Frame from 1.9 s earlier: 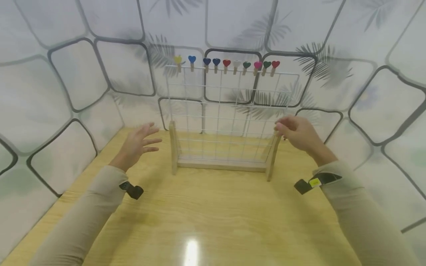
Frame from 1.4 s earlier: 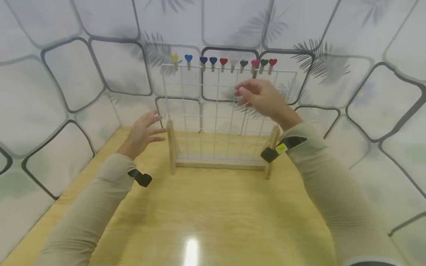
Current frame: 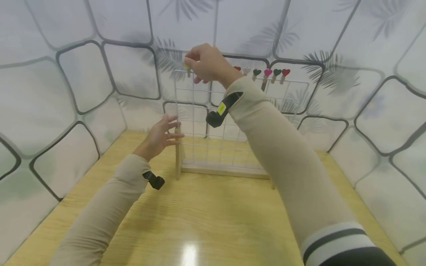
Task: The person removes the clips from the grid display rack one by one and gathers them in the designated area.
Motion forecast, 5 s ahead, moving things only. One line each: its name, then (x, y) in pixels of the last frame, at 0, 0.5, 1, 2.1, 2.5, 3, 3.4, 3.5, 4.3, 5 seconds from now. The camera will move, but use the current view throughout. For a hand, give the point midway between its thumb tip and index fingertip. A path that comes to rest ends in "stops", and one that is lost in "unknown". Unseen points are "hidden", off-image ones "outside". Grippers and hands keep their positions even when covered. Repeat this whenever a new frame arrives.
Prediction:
yellow heart clip: (188, 69) (188, 68) (188, 57) (269, 97) (288, 117) (300, 145) (298, 165) (297, 168) (293, 183) (295, 184)
right hand: (184, 60) (188, 65) (188, 57) (267, 97) (285, 116) (297, 143) (295, 162) (293, 165) (290, 181) (292, 181)

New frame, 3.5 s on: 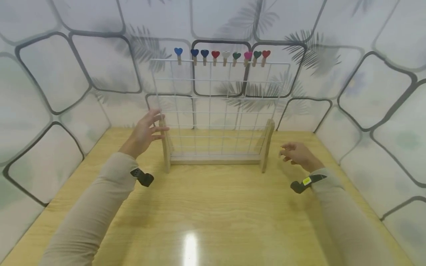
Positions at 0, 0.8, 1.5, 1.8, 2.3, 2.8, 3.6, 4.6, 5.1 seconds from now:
yellow heart clip: (282, 153) (279, 167) stops
light blue heart clip: (178, 54) (178, 54) (178, 54) (178, 54) (178, 54) (178, 54) (178, 54) (198, 60) (236, 85)
right hand: (279, 149) (277, 165) (279, 165) (280, 151) (263, 123) (235, 75) (180, 44) (198, 60) (235, 85)

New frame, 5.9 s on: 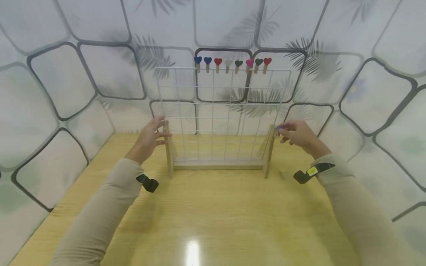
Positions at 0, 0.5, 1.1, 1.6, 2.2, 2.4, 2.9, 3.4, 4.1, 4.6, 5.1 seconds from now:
light blue heart clip: (278, 131) (287, 153) (289, 171) stops
dark blue heart clip: (198, 62) (198, 62) (198, 62) (198, 62) (198, 62) (198, 62) (198, 62) (198, 62) (198, 64) (197, 58) (223, 78)
right hand: (278, 130) (285, 152) (289, 169) (290, 163) (293, 124) (291, 109) (255, 81) (215, 56) (197, 60) (198, 57) (224, 77)

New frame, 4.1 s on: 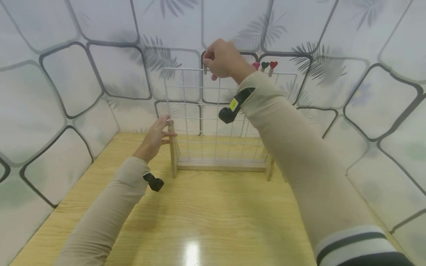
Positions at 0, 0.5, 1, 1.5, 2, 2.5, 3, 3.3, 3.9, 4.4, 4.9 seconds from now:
dark blue heart clip: (205, 66) (205, 60) (230, 80) (261, 115) (279, 135) (289, 150) (297, 167) (296, 172) stops
right hand: (204, 62) (206, 58) (231, 79) (260, 113) (278, 133) (288, 148) (295, 164) (295, 170) (295, 149) (280, 113) (254, 81)

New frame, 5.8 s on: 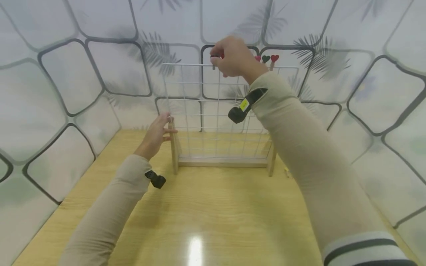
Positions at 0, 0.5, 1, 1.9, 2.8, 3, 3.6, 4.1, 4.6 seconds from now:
dark blue heart clip: (214, 62) (210, 64) (251, 94) (299, 139) (305, 171) stops
right hand: (211, 59) (210, 60) (251, 93) (297, 137) (303, 167) (304, 168) (297, 135) (269, 102) (241, 62)

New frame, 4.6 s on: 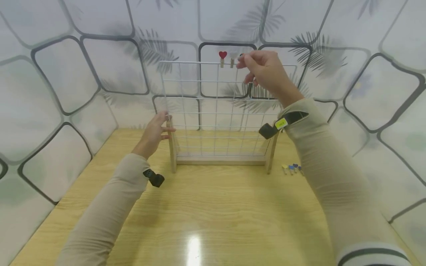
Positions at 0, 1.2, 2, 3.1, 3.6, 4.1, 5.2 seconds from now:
red heart clip: (222, 58) (219, 55) (274, 108) (302, 160) (308, 168) stops
right hand: (240, 60) (221, 50) (273, 106) (300, 158) (306, 167) (304, 152) (250, 61)

